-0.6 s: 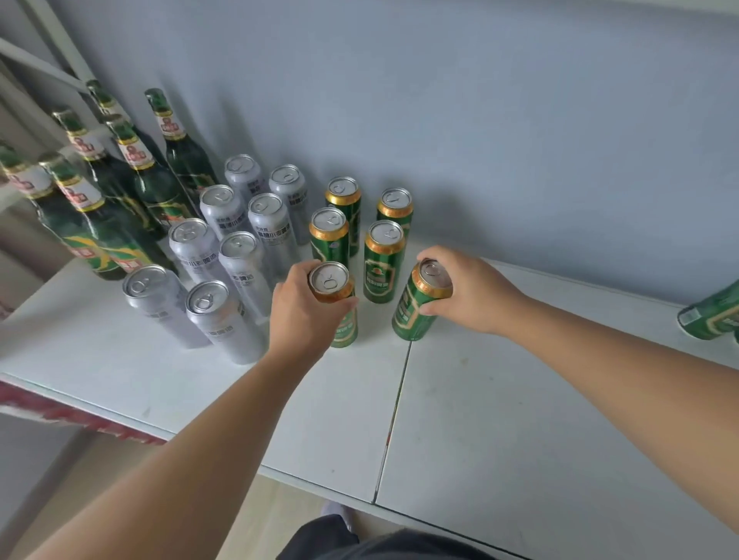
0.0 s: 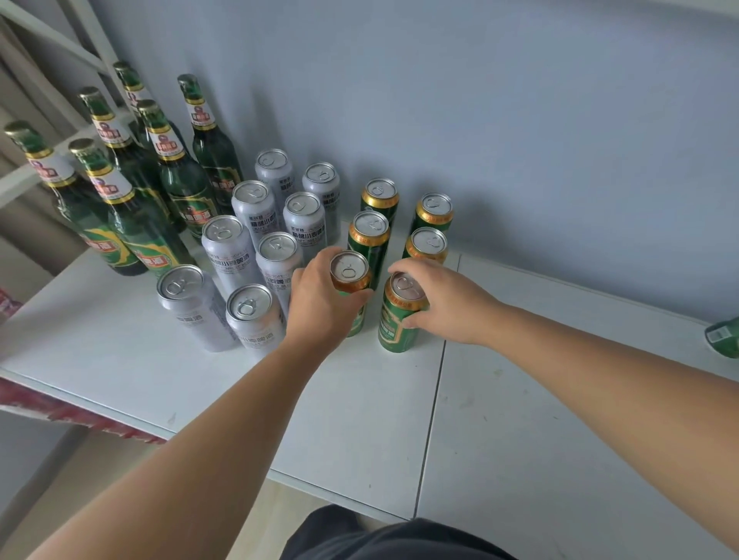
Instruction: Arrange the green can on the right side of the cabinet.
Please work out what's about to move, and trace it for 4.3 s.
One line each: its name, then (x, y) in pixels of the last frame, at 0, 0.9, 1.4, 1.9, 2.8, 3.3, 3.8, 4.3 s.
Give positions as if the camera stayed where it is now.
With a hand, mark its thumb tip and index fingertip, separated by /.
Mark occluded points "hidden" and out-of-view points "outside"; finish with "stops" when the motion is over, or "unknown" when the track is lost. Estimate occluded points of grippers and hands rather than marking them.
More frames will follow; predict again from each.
green can with gold rim: (724, 337) (724, 337) (724, 337) (724, 337) (724, 337) outside (715, 335) (622, 372)
green can with gold rim: hidden hidden outside outside outside outside outside (693, 351)
left hand: (368, 290)/(344, 250) (358, 311)/(340, 277) (374, 377)/(351, 353) (540, 419)/(522, 392) outside/(718, 322) outside outside/(717, 344) (655, 422)/(623, 385)
right hand: (404, 323)/(390, 268) (394, 321)/(418, 284) (463, 352)/(473, 332) (652, 413)/(657, 404) outside outside outside (718, 349)/outside

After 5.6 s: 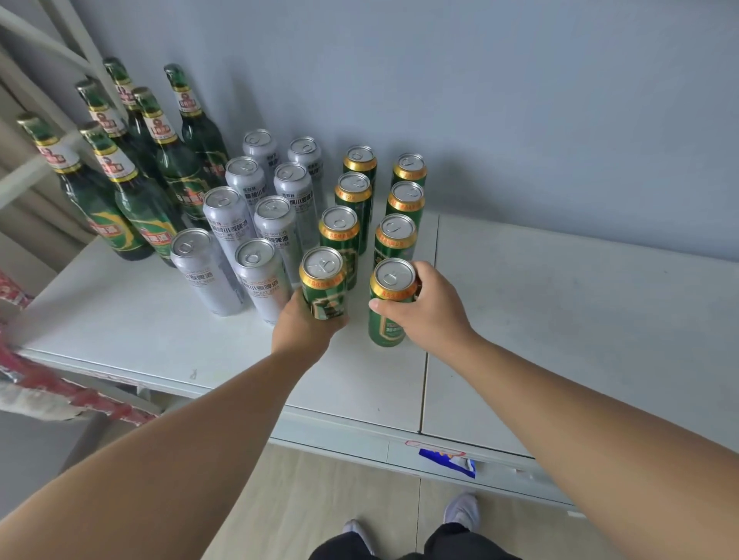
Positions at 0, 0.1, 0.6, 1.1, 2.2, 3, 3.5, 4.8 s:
silver-white can: (264, 281) (264, 281) (264, 281) (264, 281) (264, 281) (264, 281) (264, 281) (279, 282)
left hand: (348, 317)/(325, 299) (346, 318)/(323, 299) (346, 320)/(322, 302) (339, 319)/(316, 305) (360, 391)/(322, 366) (284, 381)/(278, 353) (261, 373)/(260, 348) (205, 287)/(194, 235)
right hand: (370, 301)/(394, 273) (365, 301)/(391, 272) (364, 300)/(393, 268) (374, 303)/(400, 271) (418, 362)/(432, 330) (320, 381)/(362, 349) (293, 366)/(335, 334) (243, 305)/(290, 283)

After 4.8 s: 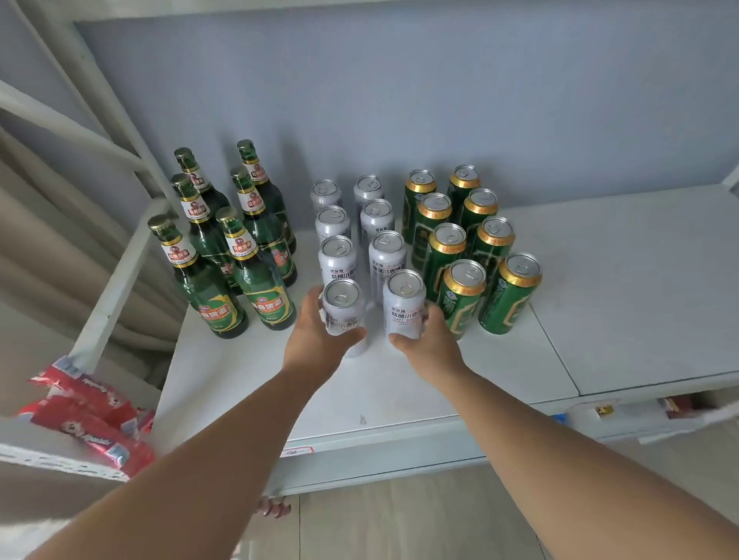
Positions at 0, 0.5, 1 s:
right hand: (392, 336)/(417, 305) (381, 330)/(404, 314) (386, 338)/(406, 327)

